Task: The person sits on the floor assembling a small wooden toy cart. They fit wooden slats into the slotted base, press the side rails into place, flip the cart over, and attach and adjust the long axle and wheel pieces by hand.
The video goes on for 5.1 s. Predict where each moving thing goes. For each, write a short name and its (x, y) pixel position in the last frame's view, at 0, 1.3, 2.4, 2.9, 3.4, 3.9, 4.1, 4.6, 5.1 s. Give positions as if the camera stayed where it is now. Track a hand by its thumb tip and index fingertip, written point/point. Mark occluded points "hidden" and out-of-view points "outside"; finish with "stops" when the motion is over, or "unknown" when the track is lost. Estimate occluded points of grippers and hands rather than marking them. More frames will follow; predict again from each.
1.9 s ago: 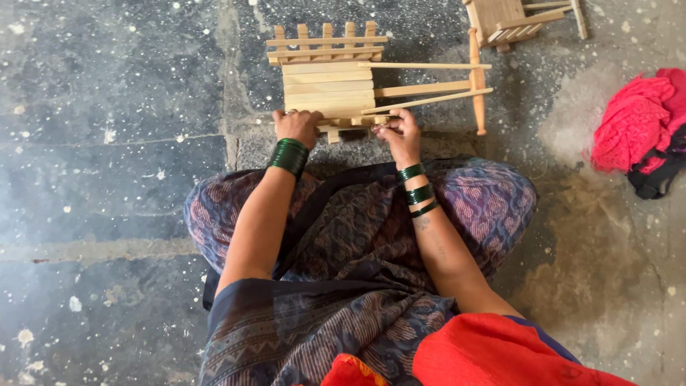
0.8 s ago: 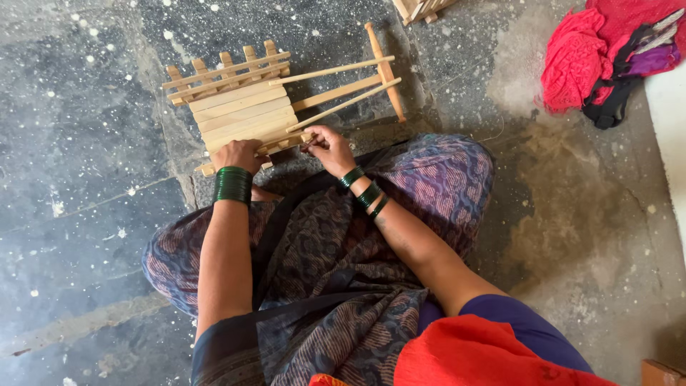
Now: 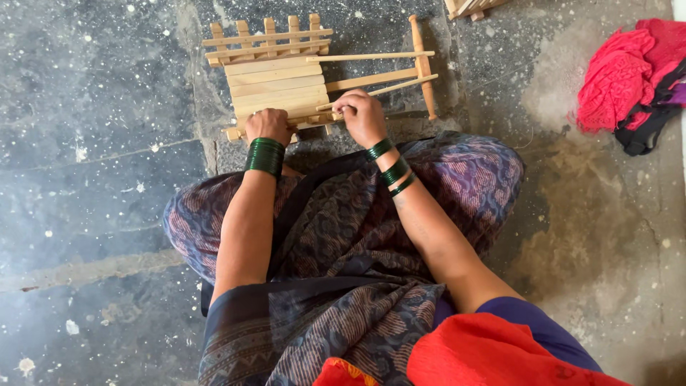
large wooden toy cart: (294, 88) (295, 88) (300, 90) (302, 91) (326, 92) stops
left hand: (293, 125)/(284, 124) (292, 129)/(286, 128) (301, 134)/(298, 131) (307, 135)/(311, 123) (322, 131)/(330, 126) (294, 141)/(291, 138) stops
right hand: (345, 104)/(336, 107) (357, 110)/(353, 108) (337, 113)/(335, 117) (362, 104)/(356, 103) (370, 115)/(366, 117) (341, 121)/(337, 126) (336, 120)/(331, 124) (329, 89)/(325, 98) (339, 86)/(333, 94)

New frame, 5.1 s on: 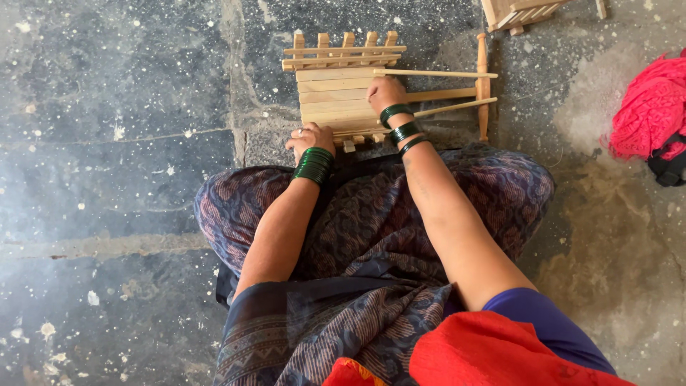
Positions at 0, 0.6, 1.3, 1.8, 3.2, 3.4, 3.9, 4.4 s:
right hand: (369, 89)/(361, 96) (360, 74)/(351, 86) (356, 74)/(347, 77) (363, 88)/(359, 94) (397, 119)/(396, 121) (387, 127)/(387, 129) (381, 127)/(380, 132) (398, 127)/(398, 127)

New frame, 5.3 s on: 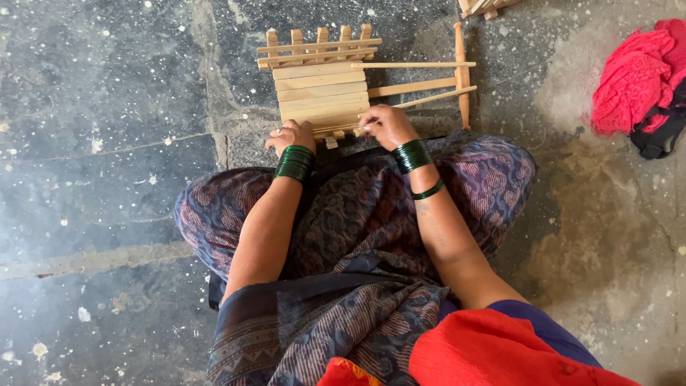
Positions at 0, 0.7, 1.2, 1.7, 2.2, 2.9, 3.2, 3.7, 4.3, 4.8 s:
left hand: (304, 136)/(298, 129) (311, 141)/(302, 128) (303, 111)/(301, 112) (293, 91)/(300, 113) (304, 104)/(308, 122) (324, 124)/(315, 135) (330, 128)/(324, 138) (337, 136)/(327, 139) stops
right hand: (364, 125)/(364, 126) (350, 127)/(350, 127) (343, 130)/(332, 127) (321, 129)/(312, 135) (342, 126)/(335, 129) (364, 102)/(362, 101) (360, 111)/(358, 120) (350, 62)/(347, 69) (376, 32)/(373, 36) (379, 43)/(385, 42)

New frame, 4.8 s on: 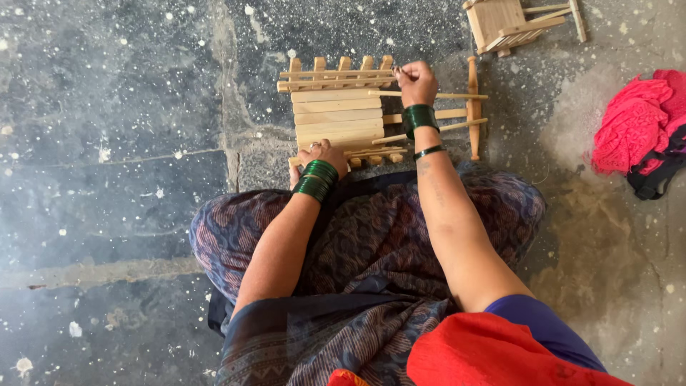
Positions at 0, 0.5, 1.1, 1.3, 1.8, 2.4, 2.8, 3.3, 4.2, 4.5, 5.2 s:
left hand: (347, 158)/(337, 156) (347, 158)/(338, 155) (350, 157)/(341, 155) (351, 154)/(339, 154) (353, 153)/(338, 150) (354, 157)/(340, 151) (353, 156)/(340, 150) (348, 161)/(340, 155) (345, 155)/(341, 149) (345, 154)/(341, 147) (364, 152)/(354, 149)
right hand: (393, 68)/(398, 68) (386, 51)/(384, 45) (352, 45)/(348, 46) (345, 41)/(340, 45) (324, 38)/(320, 43) (305, 45)/(302, 50) (314, 54)/(311, 59) (326, 73)/(321, 77) (374, 105)/(374, 113) (371, 108)/(373, 114) (361, 114)/(362, 114)

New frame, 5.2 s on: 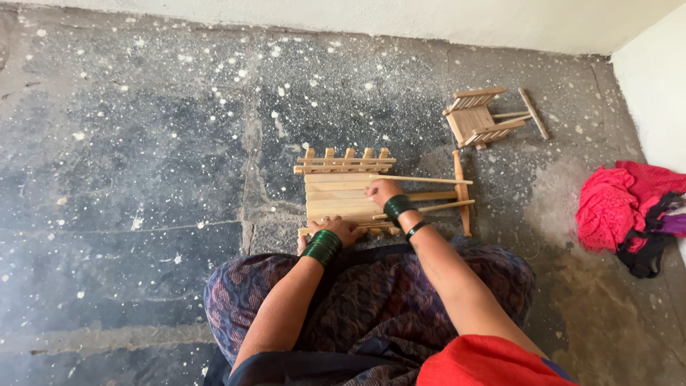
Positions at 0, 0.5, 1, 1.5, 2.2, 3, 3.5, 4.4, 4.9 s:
right hand: (363, 196)/(364, 196) (336, 176)/(329, 178) (367, 183)/(359, 176) (353, 186)/(344, 176) (317, 194)/(311, 193) (335, 198)/(336, 193) (375, 182)/(371, 188) (354, 205)/(356, 209) (380, 205)/(383, 209)

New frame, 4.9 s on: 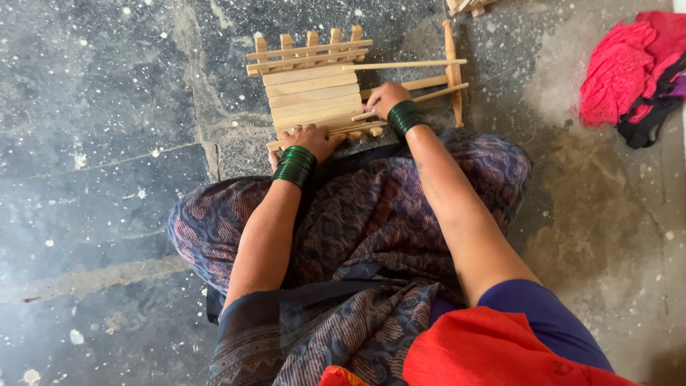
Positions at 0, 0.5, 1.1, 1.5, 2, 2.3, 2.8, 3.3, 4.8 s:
large wooden toy cart: (327, 95) (323, 95) (315, 96) (312, 86) (312, 87) (315, 90) (317, 71) (297, 29) (290, 44)
left hand: (344, 135)/(329, 135) (336, 139)/(324, 135) (316, 141)/(322, 131) (307, 125)/(302, 88) (314, 128)/(302, 110) (318, 119)/(305, 114) (332, 108)/(310, 79) (357, 148)/(342, 123) (364, 176)/(368, 171)
right hand: (362, 104)/(366, 107) (376, 100)/(370, 101) (388, 103)/(381, 104) (382, 100)/(374, 99) (386, 104)/(377, 108) (363, 120)/(360, 117) (352, 109)/(352, 105) (318, 63)/(321, 60) (355, 118)/(354, 126)

